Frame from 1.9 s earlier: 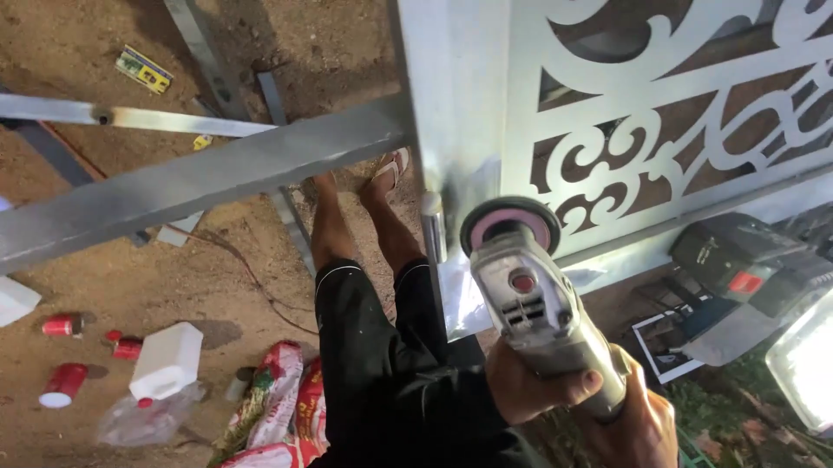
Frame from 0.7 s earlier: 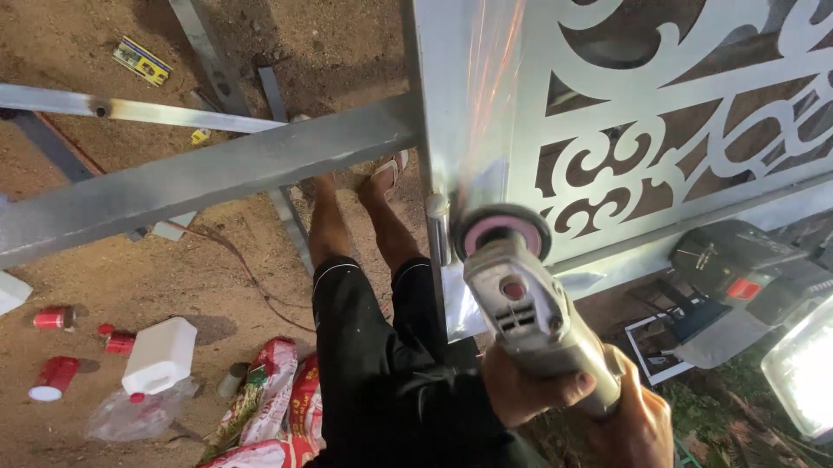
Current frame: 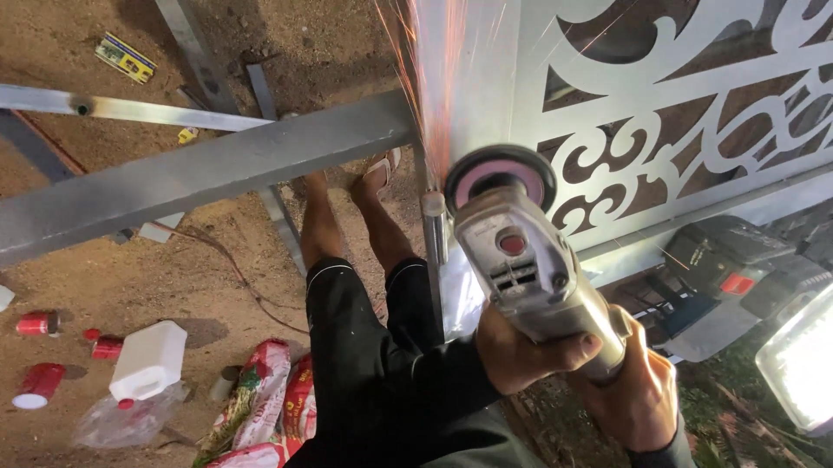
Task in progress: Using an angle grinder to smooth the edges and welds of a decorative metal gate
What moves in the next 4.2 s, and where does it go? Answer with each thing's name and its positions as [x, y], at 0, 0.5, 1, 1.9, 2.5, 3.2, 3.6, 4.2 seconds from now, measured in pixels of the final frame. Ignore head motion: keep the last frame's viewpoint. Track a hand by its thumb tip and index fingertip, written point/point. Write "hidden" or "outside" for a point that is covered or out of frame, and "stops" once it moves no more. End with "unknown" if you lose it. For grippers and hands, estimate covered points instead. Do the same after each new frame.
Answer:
angle grinder: [531, 269] [543, 321] [523, 274] [524, 247] [508, 231] [502, 213] [518, 232] [511, 231]
left hand: [590, 343]/[585, 295] [592, 380]/[592, 349] [591, 338]/[591, 303] [594, 320]/[581, 285] [587, 308]/[556, 258] [596, 285]/[533, 225] [602, 302]/[563, 238] [607, 318]/[560, 247]
right hand: [570, 362]/[613, 313] [567, 394]/[594, 350] [541, 360]/[581, 312] [540, 333]/[583, 290] [525, 322]/[561, 272] [522, 318]/[555, 275] [521, 337]/[554, 287] [532, 331]/[570, 279]

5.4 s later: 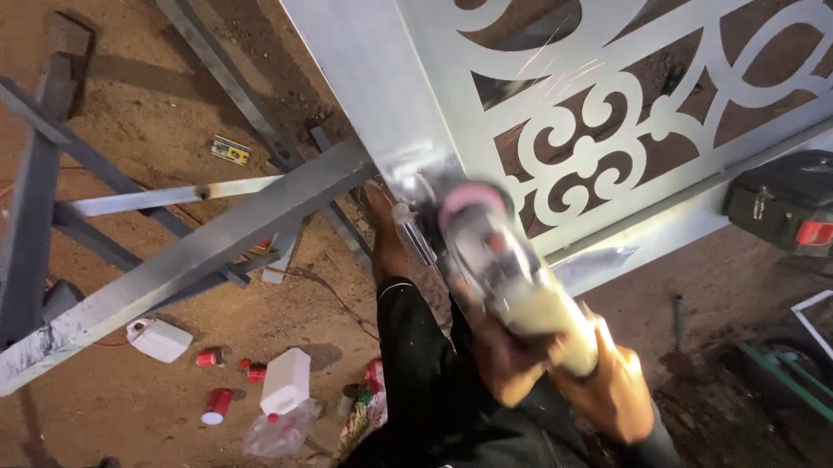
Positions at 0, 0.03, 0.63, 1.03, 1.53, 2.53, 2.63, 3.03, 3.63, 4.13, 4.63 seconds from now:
angle grinder: [510, 277] [515, 292] [508, 312] [496, 346] [489, 344] [497, 380] [492, 371] [482, 359] [477, 361] [505, 355] [483, 337]
left hand: [545, 318]/[501, 269] [545, 318]/[500, 270] [561, 368]/[513, 316] [548, 402]/[522, 369] [533, 416]/[518, 387] [545, 438]/[516, 417] [541, 436]/[513, 410] [534, 428]/[512, 413] [529, 429]/[506, 395] [544, 416]/[517, 391] [537, 403]/[523, 373]
right hand: [553, 371]/[584, 310] [557, 380]/[586, 319] [556, 391]/[589, 329] [538, 426]/[555, 367] [524, 432]/[546, 378] outside/[549, 410] outside/[545, 412] outside/[544, 412] outside/[539, 414] [524, 455]/[552, 395] [519, 446]/[547, 388]

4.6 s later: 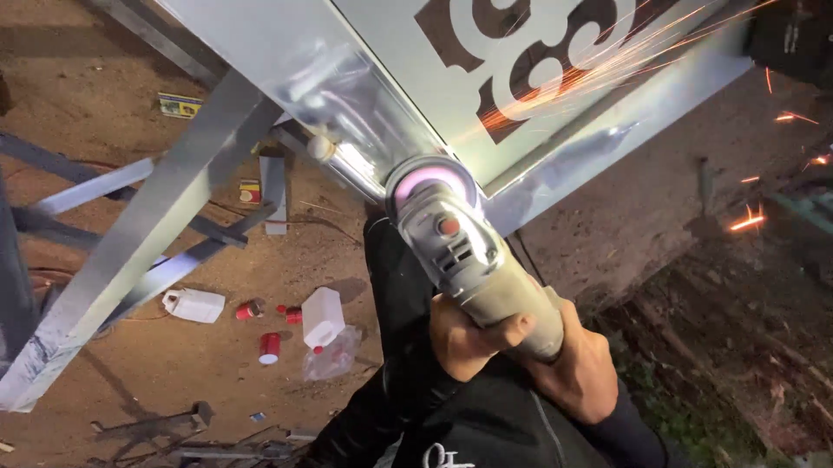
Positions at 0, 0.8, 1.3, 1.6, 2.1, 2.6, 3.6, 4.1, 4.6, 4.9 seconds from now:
angle grinder: [471, 260] [492, 292] [509, 312] [498, 296] [538, 306] [591, 225] [586, 205] [569, 221] [563, 228] [569, 229]
left hand: [530, 325]/[515, 294] [549, 357]/[532, 323] [555, 367]/[530, 333] [554, 356]/[526, 339] [591, 358]/[571, 329] [659, 302]/[607, 259] [621, 306]/[625, 269] [610, 310]/[606, 273] [617, 300]/[612, 280] [626, 308]/[606, 280]
right hand: [524, 358]/[550, 297] [539, 376]/[556, 325] [547, 385]/[558, 351] [533, 370]/[551, 325] [567, 380]/[586, 340] [643, 288]/[677, 275] [649, 253]/[686, 212] [643, 257]/[675, 220] [639, 262]/[672, 217] [641, 258]/[675, 213]

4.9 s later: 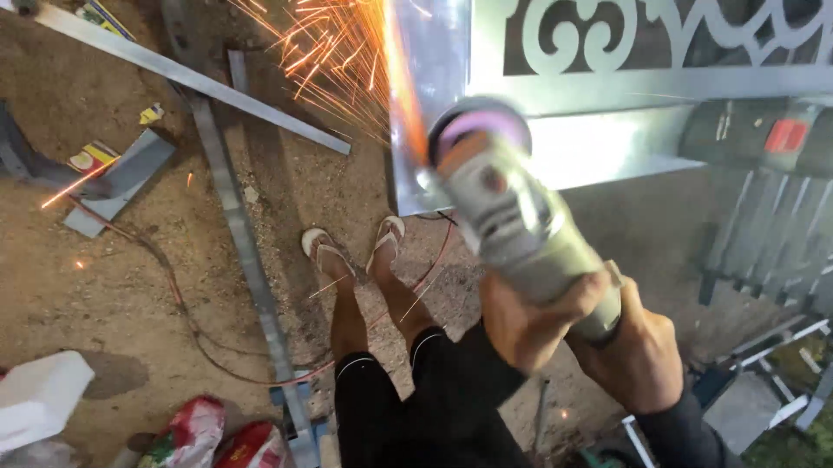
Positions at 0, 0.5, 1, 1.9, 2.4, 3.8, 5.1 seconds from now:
angle grinder: [521, 221] [542, 197] [505, 220] [541, 186] [500, 220] [505, 250] [499, 293]
left hand: [615, 277]/[580, 248] [608, 268]/[573, 239] [605, 253]/[593, 236] [620, 241]/[596, 237] [601, 253]/[566, 230] [613, 283]/[591, 264] [603, 342]/[543, 305]
right hand: [572, 319]/[620, 257] [575, 313]/[623, 255] [566, 317]/[598, 260] [584, 297]/[630, 242] [566, 317]/[591, 259] [572, 336]/[595, 264] [528, 405]/[545, 367]

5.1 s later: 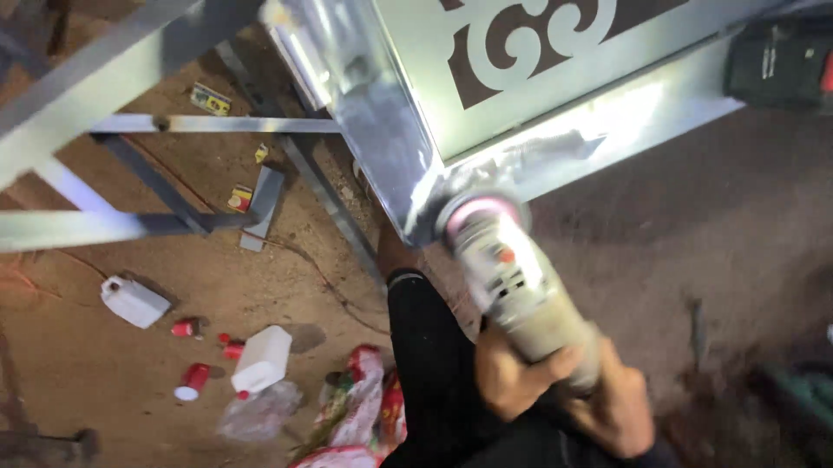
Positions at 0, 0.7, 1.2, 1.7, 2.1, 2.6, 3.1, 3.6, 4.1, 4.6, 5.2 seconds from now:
angle grinder: [518, 292] [452, 285] [470, 306] [431, 272] [419, 286] [499, 375] [546, 340] [526, 301] [343, 413] [278, 423] [287, 421]
left hand: [575, 352]/[544, 310] [504, 329]/[485, 310] [523, 342]/[496, 324] [497, 315]/[487, 291] [483, 335]/[480, 313] outside/[491, 412] [606, 405]/[516, 303] [587, 360]/[501, 293] [358, 411]/[310, 361] [261, 395]/[268, 343] [274, 403]/[289, 345]
right hand: [567, 379]/[585, 344] [470, 393]/[503, 341] [483, 404]/[524, 357] [459, 379]/[491, 336] [444, 395]/[476, 348] outside/[496, 436] [517, 425]/[497, 442] [510, 373]/[498, 428] outside/[411, 453] outside/[454, 450] outside/[461, 461]

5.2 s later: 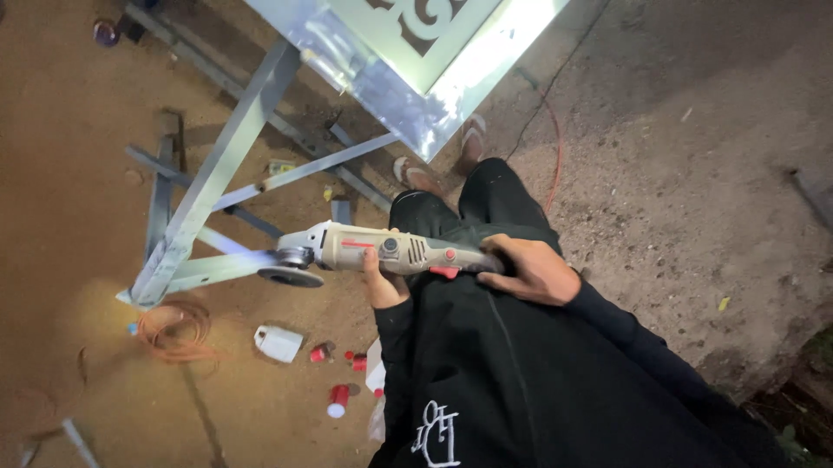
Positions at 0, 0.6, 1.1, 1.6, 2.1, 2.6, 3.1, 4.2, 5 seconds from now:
angle grinder: [377, 252] [364, 255] [425, 209] [615, 167] [737, 132] [725, 74] [717, 88] [541, 105] [540, 93]
left hand: [368, 248]/[370, 235] [401, 262]/[383, 213] [480, 230]/[458, 195] [583, 111]/[568, 80] outside outside outside [592, 104]/[559, 113] [591, 89]/[560, 102]
right hand: [480, 274]/[481, 241] [431, 293]/[419, 271] [495, 272]/[496, 234] [618, 234]/[638, 198] [739, 184]/[736, 181] [742, 135]/[739, 131] [725, 146]/[725, 147] [606, 160]/[606, 118] [604, 151]/[600, 117]

